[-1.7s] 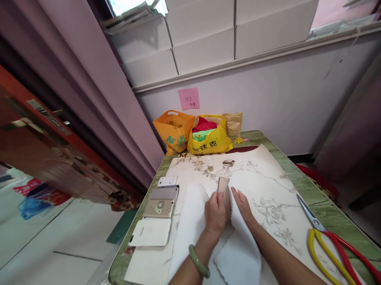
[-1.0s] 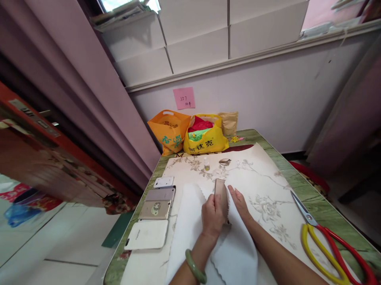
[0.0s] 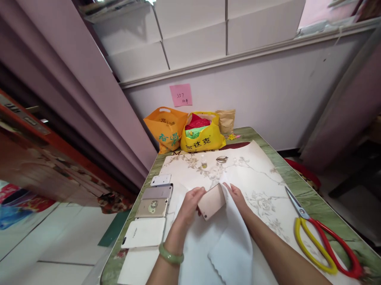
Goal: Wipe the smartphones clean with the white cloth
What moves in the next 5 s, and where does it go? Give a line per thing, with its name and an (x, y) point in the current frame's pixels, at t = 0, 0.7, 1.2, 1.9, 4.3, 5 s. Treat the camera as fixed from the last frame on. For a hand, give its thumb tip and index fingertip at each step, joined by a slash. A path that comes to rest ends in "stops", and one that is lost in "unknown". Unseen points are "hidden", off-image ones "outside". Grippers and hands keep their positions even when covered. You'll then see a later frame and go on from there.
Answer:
rose-gold smartphone with white front: (211, 202) (211, 199) (216, 193) (212, 188) hidden (194, 204)
white cloth with scalloped edges: (233, 237) (234, 238) (233, 236) (234, 235) (210, 227) (210, 225)
left hand: (205, 189)/(207, 197) (211, 194)/(208, 195) (218, 194)/(218, 198) (210, 183)/(210, 191) unknown
right hand: (224, 183)/(221, 189) (220, 189)/(220, 195) (223, 186)/(221, 192) (220, 188)/(219, 196) (196, 236)/(189, 214) (197, 261)/(192, 224)

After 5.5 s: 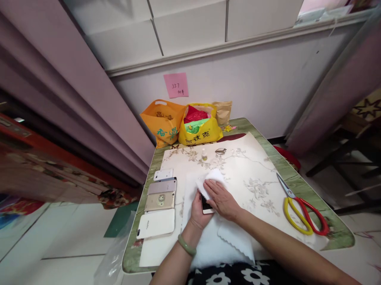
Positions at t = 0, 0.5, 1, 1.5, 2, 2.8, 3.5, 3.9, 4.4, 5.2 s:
left hand: (203, 189)/(208, 185) (202, 188)/(211, 187) (202, 187)/(211, 185) (202, 188)/(209, 184) (203, 187)/(212, 186) (201, 187)/(212, 189) (201, 189)/(212, 192) (204, 192)/(208, 193) (204, 195)/(206, 194) (206, 189)/(215, 190)
right hand: (209, 200)/(204, 185) (212, 209)/(203, 203) (219, 203)/(212, 201) (218, 189)/(212, 185) (212, 203)/(209, 202) (212, 197)/(205, 197) (212, 204)/(205, 201) (211, 203)/(204, 204) (211, 203)/(204, 201) (212, 201)/(206, 199)

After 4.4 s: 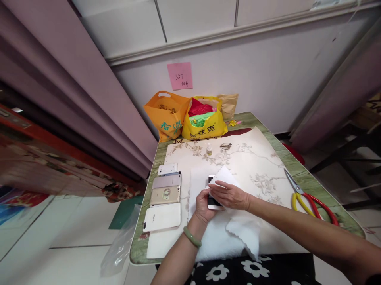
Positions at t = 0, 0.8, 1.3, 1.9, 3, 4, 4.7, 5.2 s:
rose-gold smartphone with white front: (215, 193) (215, 190) (218, 197) (218, 197) (215, 193) (217, 192) (222, 187) (222, 179)
white cloth with scalloped edges: (238, 216) (238, 216) (240, 218) (241, 222) (239, 221) (240, 223) (243, 216) (244, 204)
left hand: (210, 189)/(212, 189) (213, 183)/(221, 184) (213, 186)/(212, 179) (223, 190)/(220, 190) (218, 209)/(211, 194) (217, 207)/(208, 189) (221, 200)/(216, 184) (222, 194)/(216, 179)
right hand: (218, 197)/(210, 195) (219, 195)/(213, 194) (227, 200)/(221, 199) (230, 203)/(221, 202) (218, 199)/(220, 201) (219, 179)/(217, 178) (223, 176)/(222, 175) (223, 171)/(222, 172)

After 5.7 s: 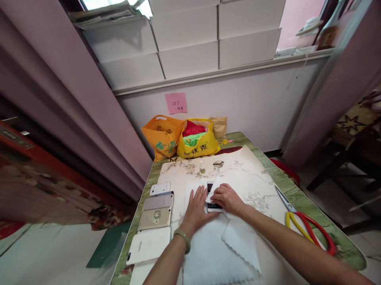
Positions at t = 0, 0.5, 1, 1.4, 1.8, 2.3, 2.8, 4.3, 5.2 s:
right hand: (213, 199)/(211, 200) (219, 189)/(218, 188) (212, 185)/(212, 187) (216, 204)/(216, 206) (218, 187)/(217, 189) (212, 183)/(212, 184) (217, 200)/(217, 201) (215, 182)/(213, 183) (215, 201)/(211, 202)

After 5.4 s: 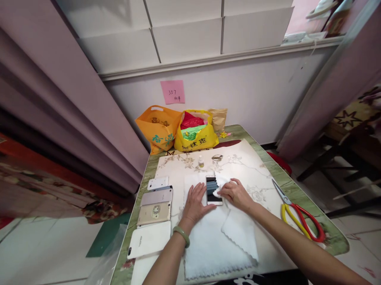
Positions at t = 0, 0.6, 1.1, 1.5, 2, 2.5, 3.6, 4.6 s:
left hand: (215, 207)/(208, 188) (214, 207)/(208, 187) (215, 206)/(208, 187) (214, 206)/(208, 191) (200, 194)/(204, 186) (199, 194)/(202, 185) (210, 201)/(207, 191) (209, 201)/(207, 189)
right hand: (221, 193)/(218, 194) (221, 198)/(217, 200) (221, 177)/(217, 176) (215, 183)/(211, 182) (211, 199)/(204, 195) (215, 187)/(212, 178) (212, 195)/(207, 185) (216, 191)/(213, 178)

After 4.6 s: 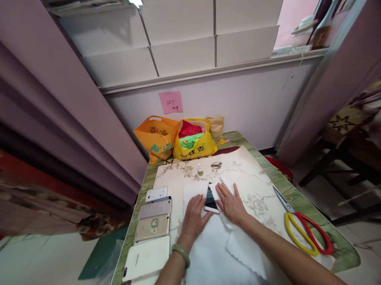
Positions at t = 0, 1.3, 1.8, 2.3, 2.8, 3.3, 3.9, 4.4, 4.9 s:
rose-gold smartphone with white front: (213, 198) (218, 193) (220, 201) (211, 211) (209, 208) (206, 205) (206, 204) (209, 209) (209, 209)
white cloth with scalloped edges: (242, 230) (244, 227) (243, 229) (240, 237) (237, 232) (238, 231) (231, 234) (234, 230) (234, 231)
left hand: (210, 212)/(208, 199) (216, 203)/(213, 196) (220, 224)/(218, 207) (216, 217)/(202, 203) (212, 219)/(203, 211) (212, 218)/(201, 212) (198, 216)/(201, 213) (201, 216)/(203, 215) (201, 216)/(203, 215)
right hand: (217, 200)/(214, 187) (241, 186)/(234, 184) (240, 187)/(234, 186) (217, 219)/(209, 207) (224, 209)/(223, 208) (219, 204)/(223, 208) (205, 213)/(202, 214) (207, 193)/(204, 189) (206, 206)/(201, 196)

